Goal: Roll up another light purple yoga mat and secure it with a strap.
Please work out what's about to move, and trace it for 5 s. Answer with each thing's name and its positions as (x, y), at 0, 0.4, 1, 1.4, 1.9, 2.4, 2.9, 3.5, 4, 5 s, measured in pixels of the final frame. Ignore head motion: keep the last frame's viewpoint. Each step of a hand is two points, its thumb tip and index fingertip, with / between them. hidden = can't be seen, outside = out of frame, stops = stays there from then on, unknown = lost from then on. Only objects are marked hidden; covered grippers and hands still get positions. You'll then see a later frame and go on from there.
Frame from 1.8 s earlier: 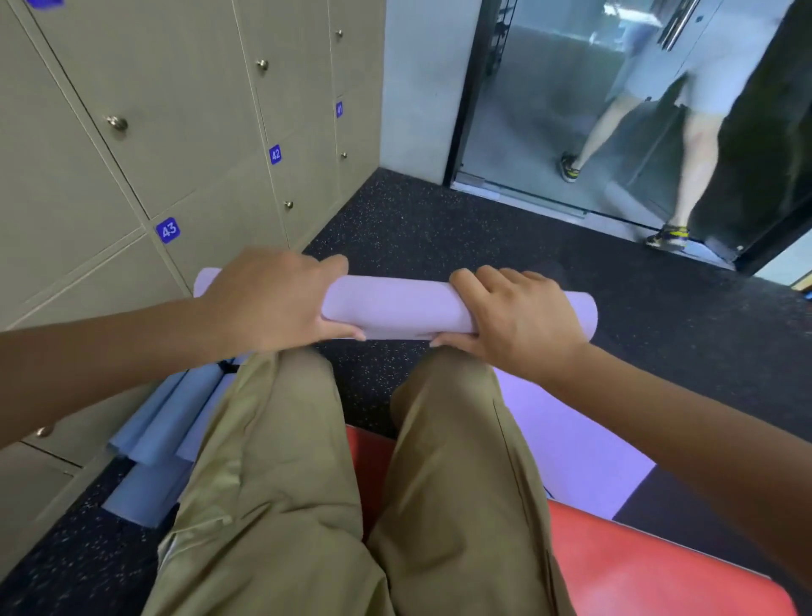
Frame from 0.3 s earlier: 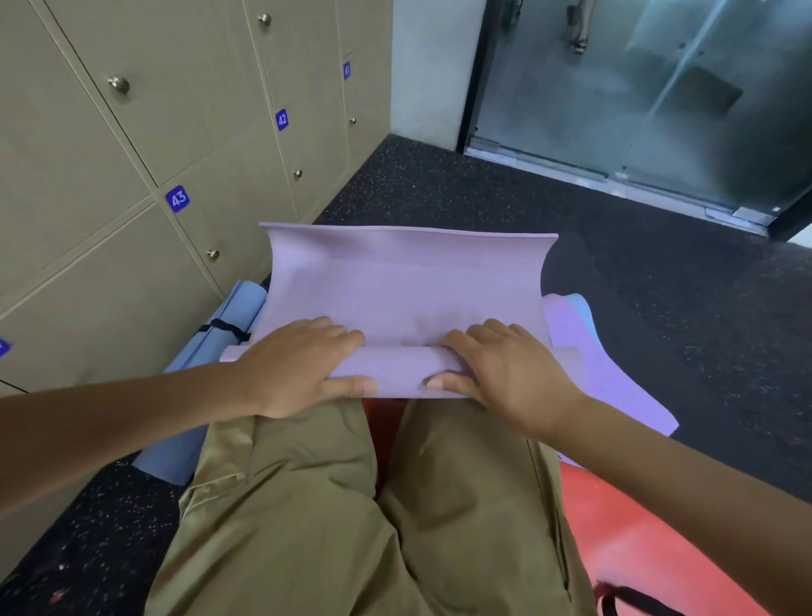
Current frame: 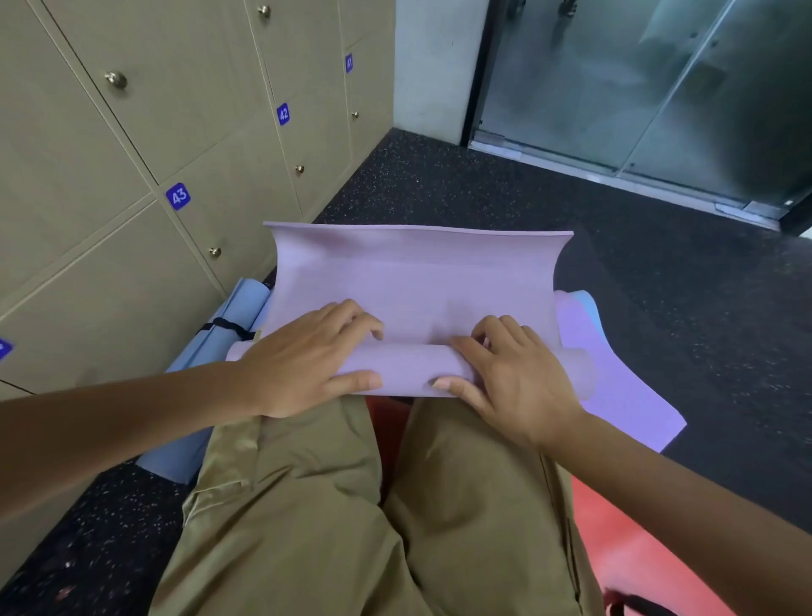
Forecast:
pale lilac yoga mat: (411, 324) (410, 313) (403, 300) (403, 300) (407, 293) (410, 279) (409, 254) (409, 377) (407, 368) (417, 329)
left hand: (382, 378)/(377, 339) (393, 361)/(365, 331) (381, 314)/(367, 308) (389, 325)/(371, 295) (388, 312)/(369, 276) (395, 320)/(366, 270) (394, 295)/(378, 218) (395, 423)/(368, 369) (398, 391)/(384, 347) (422, 339)/(405, 304)
right hand: (441, 372)/(461, 351) (437, 340)/(455, 330) (441, 297)/(463, 318) (443, 278)/(463, 304) (442, 275)/(467, 294) (436, 281)/(465, 272) (444, 287)/(480, 231) (443, 422)/(469, 363) (441, 405)/(454, 355) (452, 301)/(458, 314)

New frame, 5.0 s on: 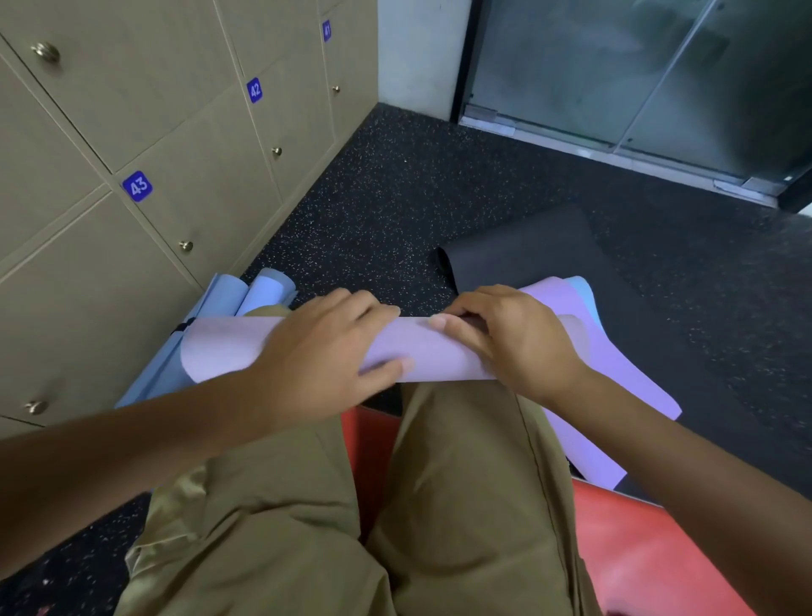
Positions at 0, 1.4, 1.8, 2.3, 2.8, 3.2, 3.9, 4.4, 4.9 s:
pale lilac yoga mat: (400, 345) (514, 282) (526, 307) (470, 309) (451, 295) (489, 296) (523, 340) (523, 344) (515, 341)
black elastic loop strap: outside outside outside outside outside outside outside (689, 576) (688, 462)
left hand: (404, 359)/(386, 315) (518, 318)/(496, 273) (595, 332)/(567, 235) (516, 321)/(481, 233) (493, 294)/(465, 232) (531, 306)/(500, 235) (588, 329)/(562, 266) (586, 329)/(560, 266) (573, 319)/(548, 254)
right hand: (438, 316)/(446, 325) (656, 161)/(668, 166) (573, 204)/(606, 127) (491, 235)/(470, 144) (474, 232)/(467, 136) (632, 391)/(628, 317) outside (669, 550)/(662, 545) (689, 444)/(635, 418)

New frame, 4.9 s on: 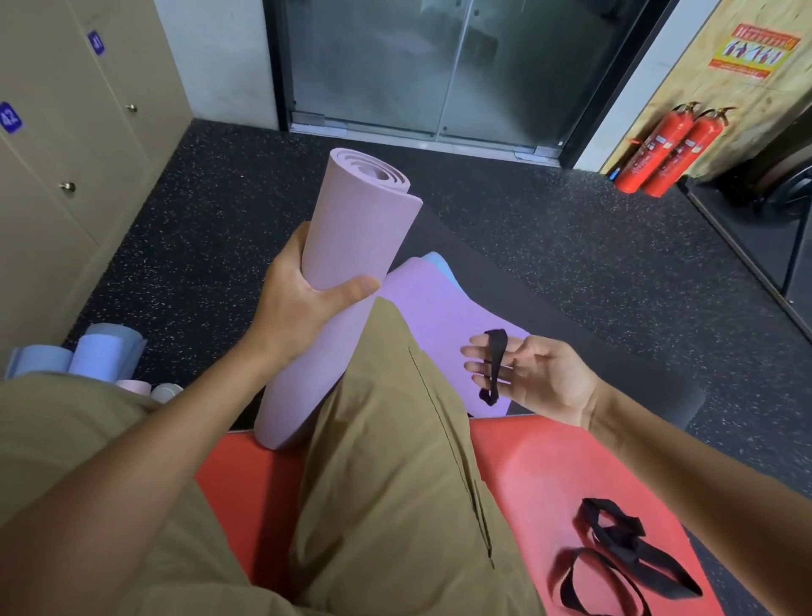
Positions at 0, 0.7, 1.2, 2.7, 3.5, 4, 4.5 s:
pale lilac yoga mat: (337, 311) (329, 287) (323, 288) (152, 323) (146, 329) (179, 329) (217, 318)
black elastic loop strap: (494, 366) (445, 233) (325, 100) hidden hidden outside outside
left hand: (375, 278)/(345, 229) (369, 276)/(336, 228) (373, 275)/(337, 233) (47, 149)/outside (7, 182)/outside (60, 204)/(34, 193) (120, 226)/(99, 222)
right hand: (508, 355)/(471, 350) (455, 254)/(441, 218) (388, 227)/(373, 134) (159, 300)/(81, 176) (148, 322)/(28, 182) (184, 327)/(130, 191) (242, 301)/(214, 154)

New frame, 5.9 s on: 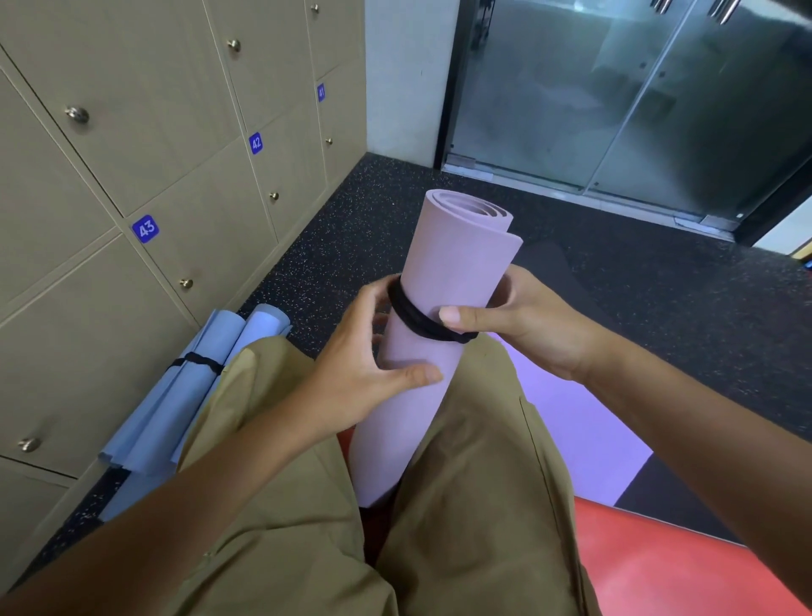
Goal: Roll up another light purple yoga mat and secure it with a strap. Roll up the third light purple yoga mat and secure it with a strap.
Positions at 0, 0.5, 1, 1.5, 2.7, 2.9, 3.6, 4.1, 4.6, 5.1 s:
pale lilac yoga mat: (421, 349) (414, 238) (298, 245) (190, 368) (205, 415) (205, 404) (213, 358) stops
bright light purple yoga mat: (577, 425) (577, 425) (577, 425) (577, 425) (577, 425) (577, 425) (577, 425) (577, 425) (492, 325) (540, 316)
black elastic loop strap: (421, 323) (426, 198) (332, 187) (234, 297) (231, 344) stops
left hand: (438, 369)/(409, 280) (444, 239)/(411, 168) (337, 228)/(319, 173) (247, 317)/(220, 270) (235, 360)/(200, 336) (240, 335)/(217, 313) (371, 307)/(369, 298) (404, 328)/(401, 323) (408, 330)/(404, 326) (438, 309)/(436, 302)
right hand: (443, 320)/(433, 278) (494, 232)/(495, 199) (427, 276)/(427, 257) (357, 300)/(359, 290) (343, 319)/(345, 312) (346, 315)/(348, 309) (438, 305)/(441, 301) (455, 348)/(452, 339) (462, 357)/(459, 348) (511, 323)/(513, 315)

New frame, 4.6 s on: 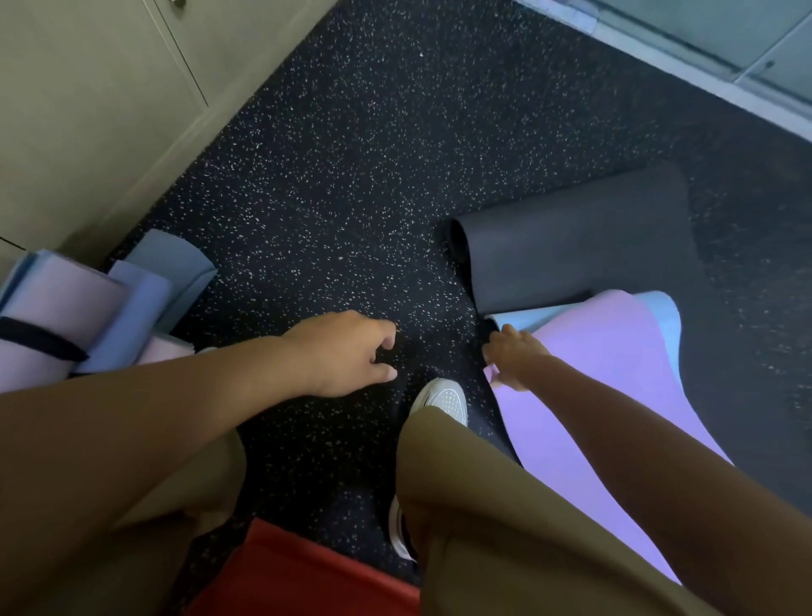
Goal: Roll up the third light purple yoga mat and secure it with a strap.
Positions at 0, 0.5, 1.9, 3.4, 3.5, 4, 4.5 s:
bright light purple yoga mat: (590, 413) (693, 478) (794, 426) hidden hidden hidden hidden
left hand: (397, 373)/(393, 348) (475, 386)/(471, 351) unknown
right hand: (491, 377)/(489, 355) (622, 390)/(631, 371) unknown

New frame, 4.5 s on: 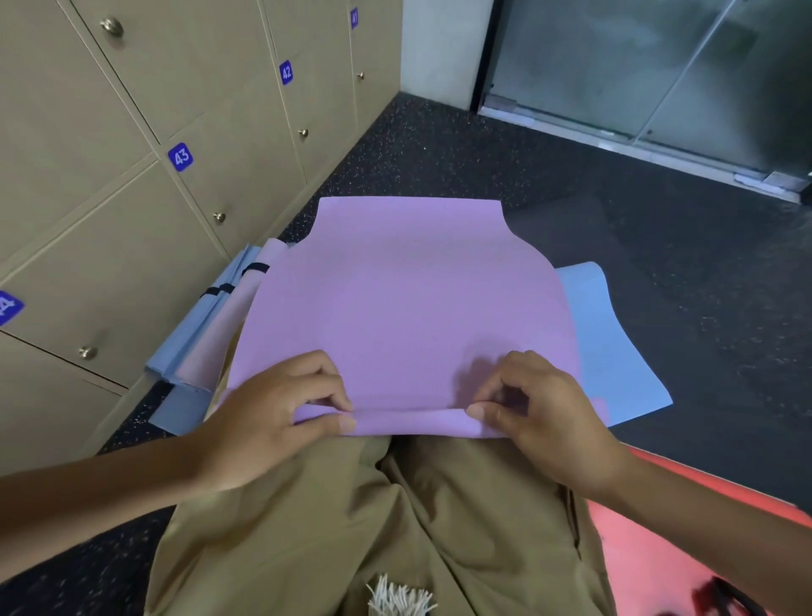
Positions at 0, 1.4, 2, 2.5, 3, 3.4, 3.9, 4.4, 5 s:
bright light purple yoga mat: (409, 320) (412, 319) (405, 302) (403, 287) (403, 284) (406, 279) (405, 268) (400, 260) (405, 255)
left hand: (356, 424)/(344, 426) (355, 402)/(346, 396) (358, 377)/(346, 388) (366, 352)/(341, 347) (360, 382)/(340, 350) (362, 340)/(335, 347) (359, 327)/(350, 330) (359, 322)/(352, 324) (363, 324)/(358, 300)
right hand: (471, 407)/(484, 413) (475, 419)/(506, 394) (471, 377)/(483, 385) (466, 349)/(478, 349) (465, 369)/(488, 353) (464, 352)/(484, 344) (466, 331)/(476, 339) (459, 304)/(472, 311) (452, 322)/(453, 313)

